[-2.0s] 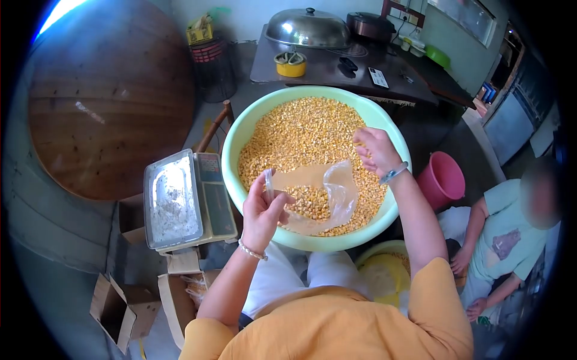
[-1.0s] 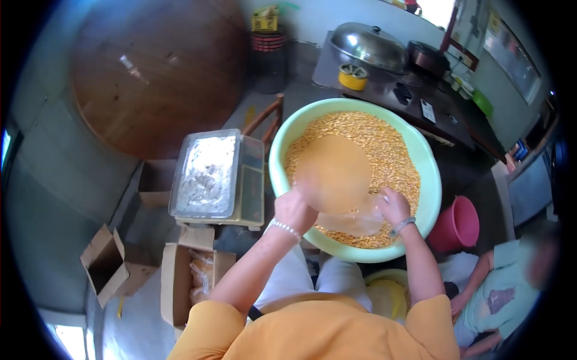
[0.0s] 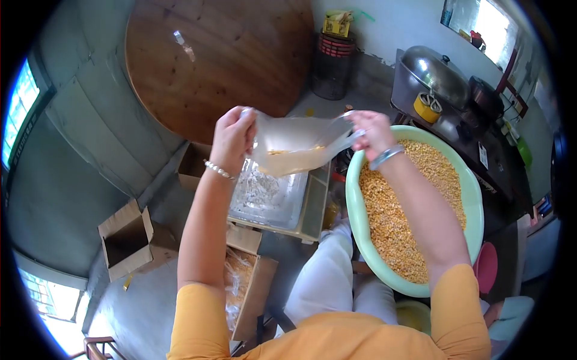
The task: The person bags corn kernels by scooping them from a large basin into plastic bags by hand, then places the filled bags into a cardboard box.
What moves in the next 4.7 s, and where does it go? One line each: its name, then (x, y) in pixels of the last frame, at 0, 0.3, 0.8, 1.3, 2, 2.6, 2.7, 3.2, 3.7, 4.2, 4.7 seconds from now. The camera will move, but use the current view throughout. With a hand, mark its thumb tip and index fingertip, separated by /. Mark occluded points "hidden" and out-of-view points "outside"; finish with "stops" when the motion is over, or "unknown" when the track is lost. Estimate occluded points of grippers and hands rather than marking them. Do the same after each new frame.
clear plastic bag of corn kernels: (290, 148) (267, 169) (265, 174) (253, 167) (267, 171) (264, 176) stops
left hand: (252, 109)/(255, 118) (224, 147)/(219, 148) (266, 183)/(262, 174) (270, 173)/(273, 169) (303, 197)/(303, 189) (398, 245)/(398, 241) (399, 246)/(398, 242) (400, 245)/(399, 223) (404, 223)/(390, 223) (406, 209)/(406, 216) (259, 172)/(263, 174)
right hand: (351, 113)/(348, 118) (307, 143)/(306, 148) (315, 167)/(311, 162) (451, 257)/(452, 242) (460, 274)/(462, 270) (461, 275)/(462, 270) (459, 275)/(461, 270) (459, 270)/(458, 265) stops

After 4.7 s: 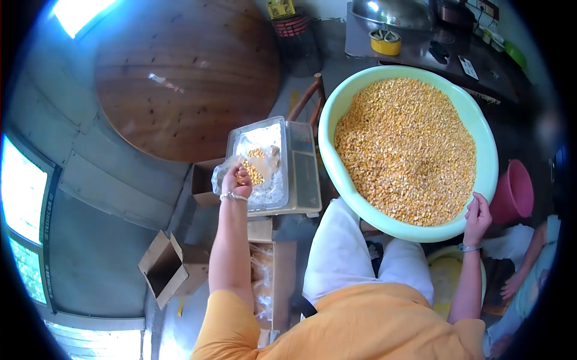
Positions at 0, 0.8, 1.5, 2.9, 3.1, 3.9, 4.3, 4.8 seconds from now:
clear plastic bag of corn kernels: (251, 168) (251, 168) (251, 168) (251, 168) (251, 168) (256, 164) (253, 161) (276, 138)
left hand: (236, 165)/(239, 165) (243, 137)/(250, 136) (405, 180)/(394, 169) (382, 173)/(386, 169) (291, 184)/(287, 173) (249, 135)/(245, 140) (236, 135)/(235, 138) (258, 69)/(260, 72)
right hand: (475, 200)/(474, 193) (475, 201)/(474, 197) (476, 206)/(477, 201) (472, 205)/(471, 200) (472, 205)/(470, 199) (544, 225)/(537, 226) (491, 209)/(486, 210) (439, 216)/(442, 221)

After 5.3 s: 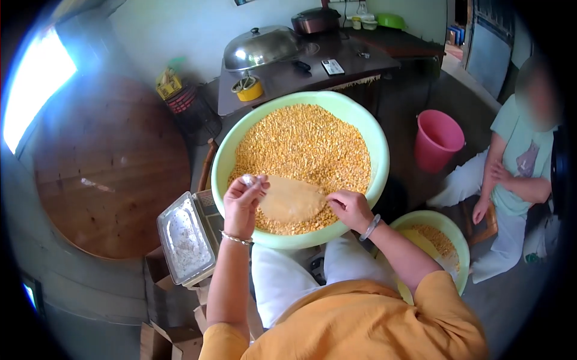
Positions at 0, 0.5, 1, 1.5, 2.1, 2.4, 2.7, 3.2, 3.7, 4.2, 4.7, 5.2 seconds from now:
clear plastic bag of corn kernels: (290, 199) (288, 206) (278, 202) (281, 206) (283, 204) (294, 200) (301, 199) (295, 203) (292, 210) (289, 215) (287, 204) (286, 207)
left hand: (258, 186)/(254, 183) (268, 195)/(264, 187) (245, 184)/(242, 181) (281, 173)/(284, 166) (289, 163)/(296, 161) (298, 168)/(297, 141) (303, 197)/(281, 169) (281, 192)/(283, 186) (274, 189)/(275, 180) (273, 189)/(274, 187) (255, 192)/(254, 189) (266, 187)/(266, 184)
right hand: (331, 204)/(330, 199) (290, 192)/(283, 191) (295, 161)/(287, 166) (283, 189)/(279, 171) (290, 197)/(286, 170) (294, 174)/(290, 184) (299, 162)/(286, 161) (289, 172)/(282, 182) (286, 191)/(280, 190) (281, 191)/(277, 188) (298, 177)/(300, 179) (284, 185)/(281, 179)

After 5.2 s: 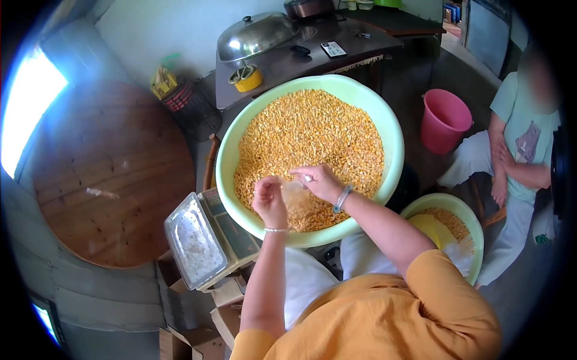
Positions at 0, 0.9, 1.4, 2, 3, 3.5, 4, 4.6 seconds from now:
clear plastic bag of corn kernels: (298, 200) (312, 197) (296, 200) (299, 190) (293, 187) (284, 174) (289, 190) (273, 186)
left hand: (277, 183)/(276, 180) (310, 191)/(300, 188) (292, 187)/(293, 185) (297, 183)/(294, 182) (282, 163)/(286, 171) (261, 150)/(264, 150) (278, 166)/(278, 169) (264, 158)/(263, 166)
right hand: (296, 179)/(291, 173) (296, 170)/(293, 166) (309, 185)/(304, 186) (308, 172)/(306, 170) (311, 165)/(308, 162) (303, 164)/(297, 166) (311, 178)/(309, 171) (312, 178)/(307, 173)

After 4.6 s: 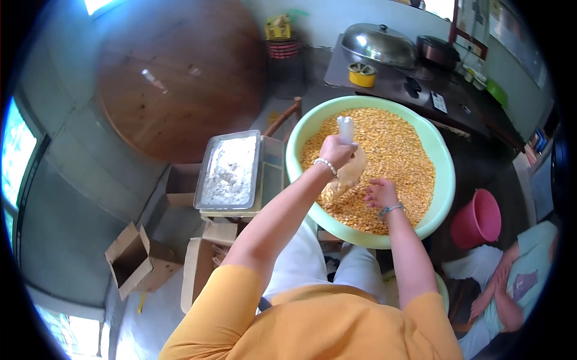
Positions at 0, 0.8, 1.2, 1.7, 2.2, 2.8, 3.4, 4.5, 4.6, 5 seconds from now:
clear plastic bag of corn kernels: (347, 171) (209, 237) (208, 261) (219, 281) (221, 279) (224, 281) (219, 275) hidden hidden hidden
left hand: (356, 145)/(351, 150) (197, 215)/(197, 217) (195, 258)/(196, 258) (213, 280)/(214, 279) (218, 282)/(215, 283) (215, 284)/(216, 285) (224, 284)/(222, 273) (240, 229)/(240, 225) (266, 212)/(267, 206) (347, 207)/(343, 202)
right hand: (372, 187)/(369, 181) (369, 188)/(365, 186) (367, 189)/(364, 187) (368, 190)/(364, 189) (368, 190)/(365, 189) (367, 190)/(365, 189) (366, 190)/(364, 189) (352, 210)/(350, 209) (353, 211)/(351, 211) (360, 212)/(357, 212)

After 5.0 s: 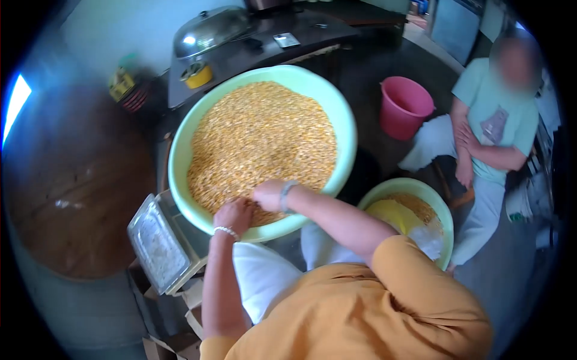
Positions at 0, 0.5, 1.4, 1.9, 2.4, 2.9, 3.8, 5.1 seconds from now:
empty clear plastic bag: hidden hidden hidden hidden hidden (380, 229) (369, 232) (392, 217)
left hand: (252, 207)/(247, 204) (259, 207)/(252, 202) (253, 202)/(243, 195) (286, 192)/(286, 177) (242, 201)/(241, 199) (249, 202)/(245, 197) stops
right hand: (265, 203)/(264, 204) (279, 207)/(277, 207) (282, 213)/(284, 214) (282, 215)/(281, 214) (288, 217)/(288, 214) (387, 208)/(383, 210) (374, 220)/(371, 217) (407, 198)/(405, 199)

